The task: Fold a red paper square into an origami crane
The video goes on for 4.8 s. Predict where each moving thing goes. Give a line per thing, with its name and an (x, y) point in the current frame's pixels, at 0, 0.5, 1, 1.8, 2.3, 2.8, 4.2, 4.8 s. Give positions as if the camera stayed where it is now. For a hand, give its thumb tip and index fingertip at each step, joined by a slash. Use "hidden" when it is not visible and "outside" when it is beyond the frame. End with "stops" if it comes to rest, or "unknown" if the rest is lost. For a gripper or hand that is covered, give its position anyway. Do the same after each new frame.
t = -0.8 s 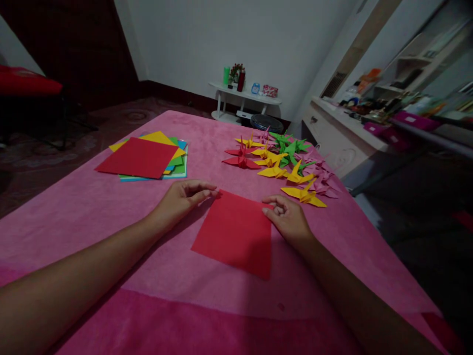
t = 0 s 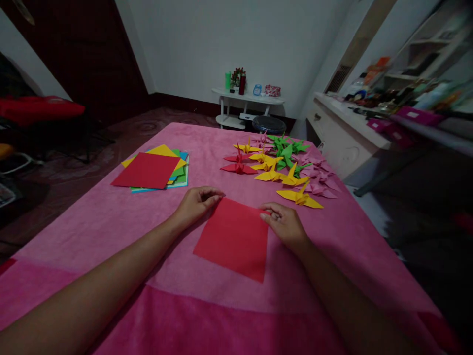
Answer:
red origami paper square: (234, 237) (235, 239) (241, 242) (241, 231) (242, 209) (239, 212) stops
left hand: (222, 197)/(224, 195) (204, 224)/(225, 219) (204, 260)/(217, 261) (223, 226)/(210, 229) (223, 205)/(221, 208) (217, 205)/(216, 209) (214, 205)/(211, 207) (215, 206)/(210, 207)
right hand: (263, 215)/(259, 211) (246, 285)/(246, 230) (269, 278)/(243, 271) (260, 234)/(268, 236) (262, 206)/(267, 205) (264, 209)/(266, 212) (265, 210)/(276, 207) (266, 210)/(275, 204)

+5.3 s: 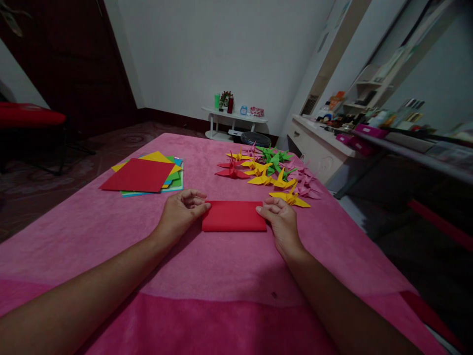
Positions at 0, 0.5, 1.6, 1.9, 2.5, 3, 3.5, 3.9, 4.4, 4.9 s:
red origami paper square: (234, 216) (231, 217) (232, 218) (234, 218) (229, 219) (224, 214) (224, 199) (229, 221) (217, 199) (228, 199)
left hand: (212, 206)/(205, 199) (209, 209)/(213, 206) (224, 219)/(219, 221) (222, 227)/(223, 217) (205, 228)/(210, 213) (215, 215)/(212, 214) (221, 209)/(218, 213) (226, 236)/(224, 236) (219, 209)/(217, 210) (209, 204)/(209, 190)
right hand: (258, 207)/(266, 202) (252, 213)/(257, 205) (174, 263)/(211, 210) (184, 268)/(219, 214) (251, 219)/(259, 199) (243, 206)/(245, 200) (222, 210)/(225, 213) (249, 194)/(252, 203) (239, 206)/(240, 190) (243, 203)/(234, 201)

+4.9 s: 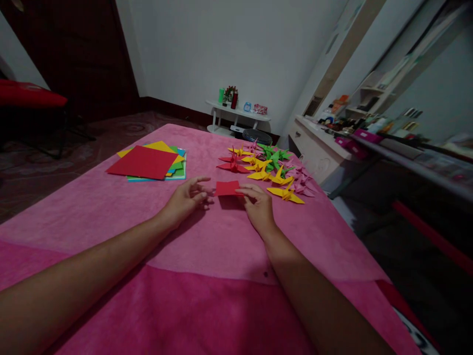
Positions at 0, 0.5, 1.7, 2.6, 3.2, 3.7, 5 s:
red origami paper square: (228, 189) (225, 194) (228, 197) (228, 192) (226, 196) (227, 198) (226, 204)
left hand: (211, 193)/(211, 180) (216, 206)/(223, 202) (223, 196)/(213, 200) (226, 194)/(222, 195) (223, 187)/(217, 198) (223, 186)/(220, 190) (220, 192)/(217, 187)
right hand: (242, 194)/(234, 192) (235, 200)/(229, 198) (236, 196)/(238, 202) (237, 191)/(237, 197) (239, 190)/(239, 193) (240, 189)/(242, 193) (237, 193)/(244, 191)

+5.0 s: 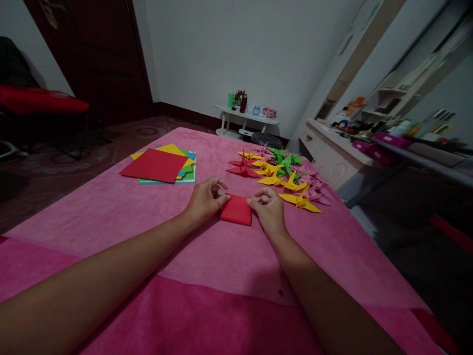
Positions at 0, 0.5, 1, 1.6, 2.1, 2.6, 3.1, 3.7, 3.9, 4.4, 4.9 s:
red origami paper square: (236, 210) (236, 212) (237, 215) (235, 213) (235, 213) (236, 213) (235, 191) (239, 194) (240, 195) (244, 207) (234, 227)
left hand: (230, 197)/(228, 192) (230, 202)/(233, 207) (234, 218)/(236, 210) (231, 223)/(238, 212) (225, 227)/(236, 207) (227, 226)/(239, 196) (238, 192)/(232, 197) (238, 190)/(237, 192) (237, 190)/(233, 196) (237, 194)/(232, 203) (245, 204)/(232, 212)
right hand: (248, 199)/(255, 197) (247, 206)/(245, 204) (247, 207)/(240, 208) (234, 220)/(238, 213) (243, 221)/(245, 205) (246, 205)/(249, 205) (251, 186)/(251, 185) (250, 195)/(250, 200) (251, 194)/(249, 198) (253, 197)/(252, 202) (239, 208)/(243, 216)

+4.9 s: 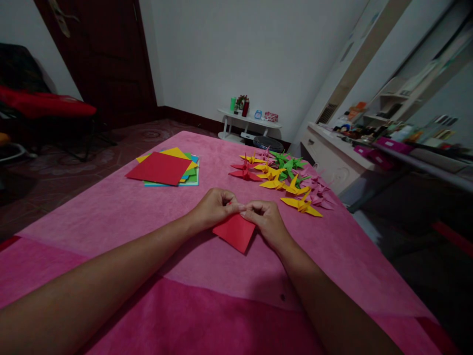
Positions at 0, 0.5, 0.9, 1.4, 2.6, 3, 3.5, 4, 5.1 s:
red origami paper square: (236, 231) (227, 209) (236, 214) (239, 207) (241, 214) (240, 217) stops
left hand: (247, 208)/(234, 215) (231, 194)/(220, 201) (240, 202)/(232, 206) (235, 195)/(230, 186) (237, 200)/(235, 199) (236, 202)/(236, 202) (239, 201)/(235, 207) (229, 206)/(229, 208) (230, 232)/(240, 221)
right hand: (242, 212)/(245, 219) (257, 201)/(262, 213) (244, 206)/(245, 209) (252, 199)/(250, 204) (254, 201)/(254, 205) (250, 204)/(253, 210) (247, 206)/(245, 212) (243, 208)/(245, 210) (246, 221)/(247, 205)

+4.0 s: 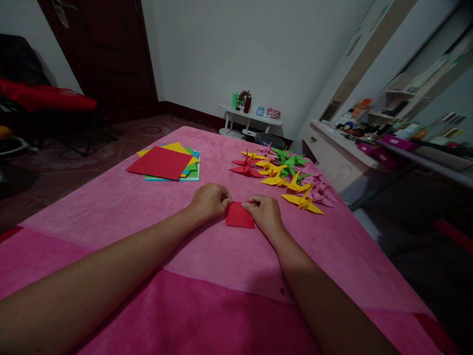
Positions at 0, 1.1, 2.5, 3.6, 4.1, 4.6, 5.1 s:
red origami paper square: (240, 215) (241, 216) (240, 211) (243, 199) (240, 194) (236, 211) (231, 208)
left hand: (229, 202)/(230, 203) (231, 227)/(240, 217) (237, 200)/(238, 203) (224, 205)/(234, 204) (232, 202)/(236, 202) (232, 224)/(232, 224) (227, 229)/(232, 230)
right hand: (244, 204)/(245, 206) (247, 216)/(247, 201) (251, 198)/(251, 208) (255, 208)/(254, 212) (255, 201)/(262, 185) (253, 222)/(245, 225) (248, 210)/(251, 214)

